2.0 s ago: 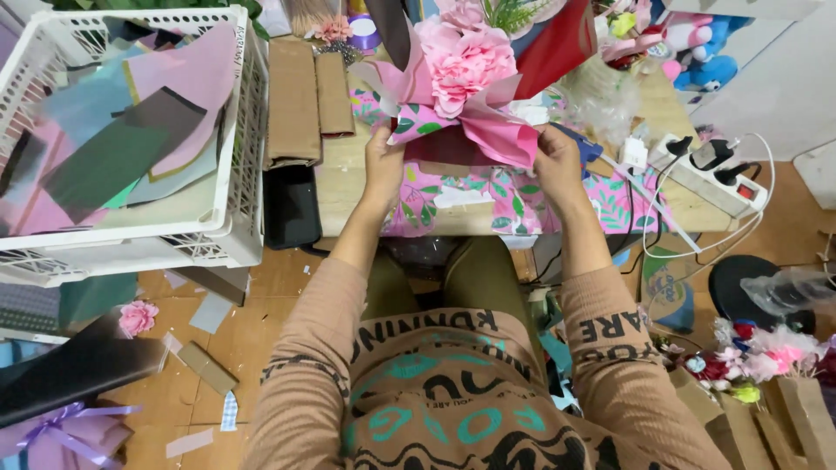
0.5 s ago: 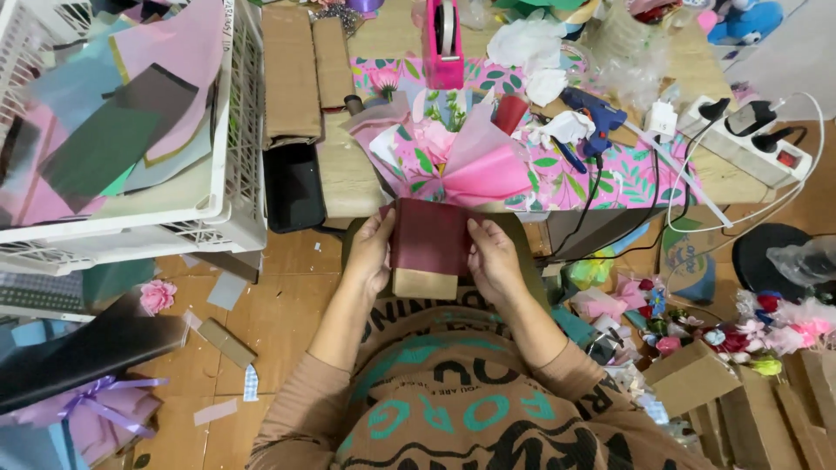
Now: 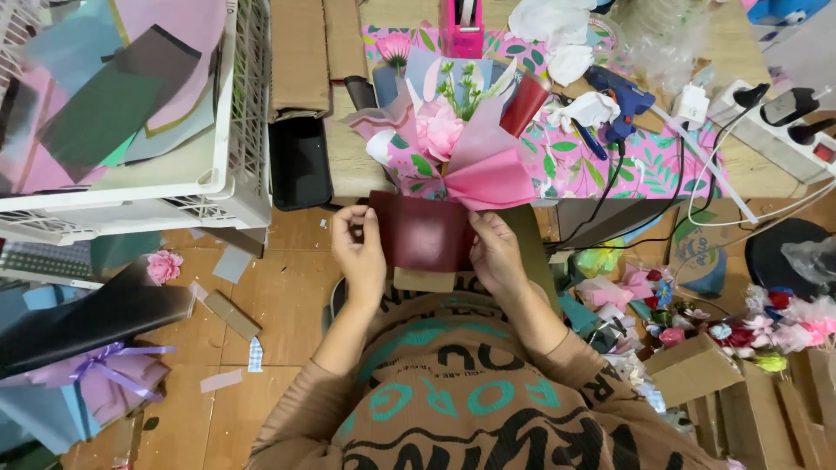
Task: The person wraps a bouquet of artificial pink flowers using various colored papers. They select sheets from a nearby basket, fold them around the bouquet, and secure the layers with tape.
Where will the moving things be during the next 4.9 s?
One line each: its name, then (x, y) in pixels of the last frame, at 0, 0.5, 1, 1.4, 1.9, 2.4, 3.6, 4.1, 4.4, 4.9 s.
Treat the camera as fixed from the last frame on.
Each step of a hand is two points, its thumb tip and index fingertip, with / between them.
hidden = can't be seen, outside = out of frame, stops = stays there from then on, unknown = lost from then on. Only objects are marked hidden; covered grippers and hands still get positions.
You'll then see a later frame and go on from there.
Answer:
paper-wrapped pink flower bouquet: (441, 157) (442, 156) (417, 158) (355, 198) (353, 196) (330, 165) (317, 155) (343, 143) (364, 122) (432, 106)
left hand: (371, 213)/(367, 210) (409, 230)/(397, 207) (451, 273)/(390, 214) (452, 278)/(409, 225) (454, 290)/(434, 247) (424, 256)/(414, 218) (416, 245)/(398, 207) (428, 231)/(412, 207) (429, 218)/(399, 187) (446, 224)/(429, 186)
right hand: (475, 214)/(484, 230) (470, 211)/(466, 201) (457, 236)/(463, 234) (434, 294)/(442, 201) (443, 274)/(458, 197) (434, 304)/(449, 200) (451, 237)/(464, 181) (458, 218)/(458, 211) (467, 213)/(455, 208) (475, 219)/(488, 184)

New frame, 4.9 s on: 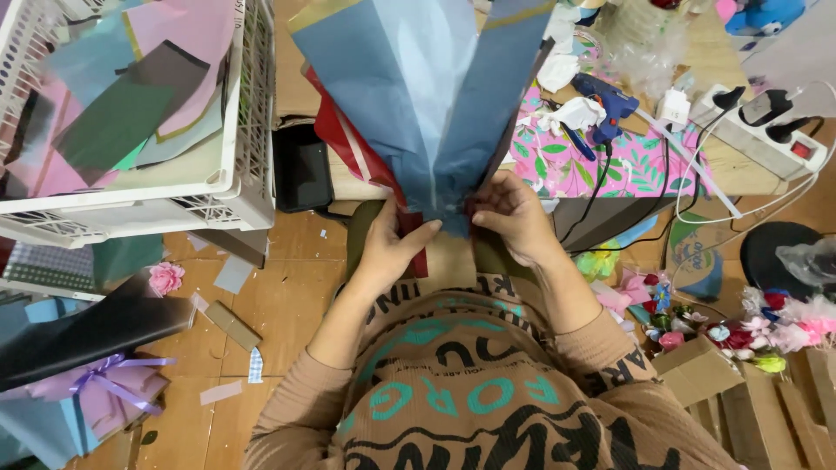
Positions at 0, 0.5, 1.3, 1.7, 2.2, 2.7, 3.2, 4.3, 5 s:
paper-wrapped pink flower bouquet: (425, 111) (491, 111) (416, 85) (423, 91) (448, 86) (455, 86) (443, 89) (478, 89) (513, 90)
left hand: (440, 221)/(423, 187) (460, 214)/(416, 183) (426, 172)/(391, 162) (424, 177)/(397, 161) (440, 183)/(404, 166) (452, 197)/(412, 182) (455, 195)/(414, 180) (469, 204)/(416, 177) (480, 221)/(424, 160)
right hand: (468, 217)/(479, 184) (482, 210)/(483, 186) (444, 213)/(482, 165) (451, 234)/(477, 181) (451, 233)/(483, 186) (478, 216)/(494, 189) (488, 218)/(492, 203) (488, 202)/(500, 176) (485, 196)/(490, 178)

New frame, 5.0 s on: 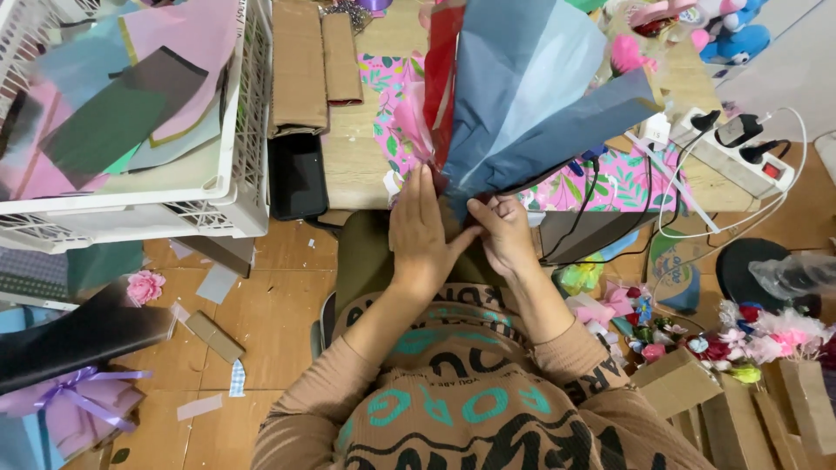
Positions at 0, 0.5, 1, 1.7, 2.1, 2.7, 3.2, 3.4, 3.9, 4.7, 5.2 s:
paper-wrapped pink flower bouquet: (509, 104) (504, 96) (494, 92) (491, 89) (455, 72) (406, 49) (345, 26) (359, 23) (363, 5) stops
pink tape dispenser: hidden (470, 22) (470, 22) (470, 22) (470, 22) (470, 22) (470, 22) (470, 22) (459, 73) (464, 95) (464, 97)
left hand: (478, 230)/(426, 168) (466, 214)/(427, 151) (468, 207)/(422, 149) (464, 206)/(416, 154) (449, 186)/(392, 142) (430, 173)/(364, 137) (392, 150)/(319, 122) (400, 141)/(329, 112) (400, 133)/(330, 107) (401, 137)/(336, 114) (402, 138)/(335, 114)
right hand: (480, 206)/(484, 189) (468, 192)/(473, 185) (481, 192)/(482, 178) (512, 202)/(511, 197) (559, 214)/(560, 207) (565, 204)/(566, 197) (588, 163)/(591, 153) (481, 122)/(501, 85) (470, 98)/(477, 84) (471, 88)/(480, 99) (480, 77)/(481, 85)

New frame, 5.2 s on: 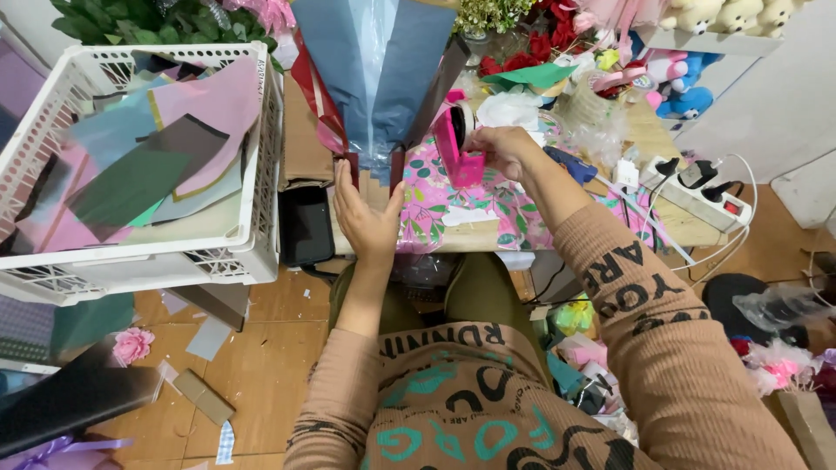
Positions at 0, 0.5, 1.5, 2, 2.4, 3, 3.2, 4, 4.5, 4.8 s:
paper-wrapped pink flower bouquet: (375, 78) (377, 81) (376, 82) (383, 81) (378, 86) (385, 83) (387, 84) (395, 85) stops
strip of clear tape: hidden hidden (478, 158) (492, 161) (384, 160) (364, 158) (364, 156) (373, 157) stops
left hand: (405, 183)/(346, 163) (405, 184)/(346, 162) (405, 182)/(348, 161) (407, 182)/(355, 161) (406, 185)/(363, 165) (407, 190)/(366, 169) (408, 192)/(365, 167) (414, 191)/(359, 156) (416, 190)/(365, 159) (416, 191)/(369, 157)
right hand: (469, 131)/(469, 138) (475, 146)/(479, 150) (485, 159)/(490, 170) (490, 166)/(500, 173) (394, 164)/(394, 160) (369, 160)/(370, 161) (370, 160)/(371, 162) (378, 156)/(386, 162) (385, 156)/(394, 158) (382, 158)/(392, 155)

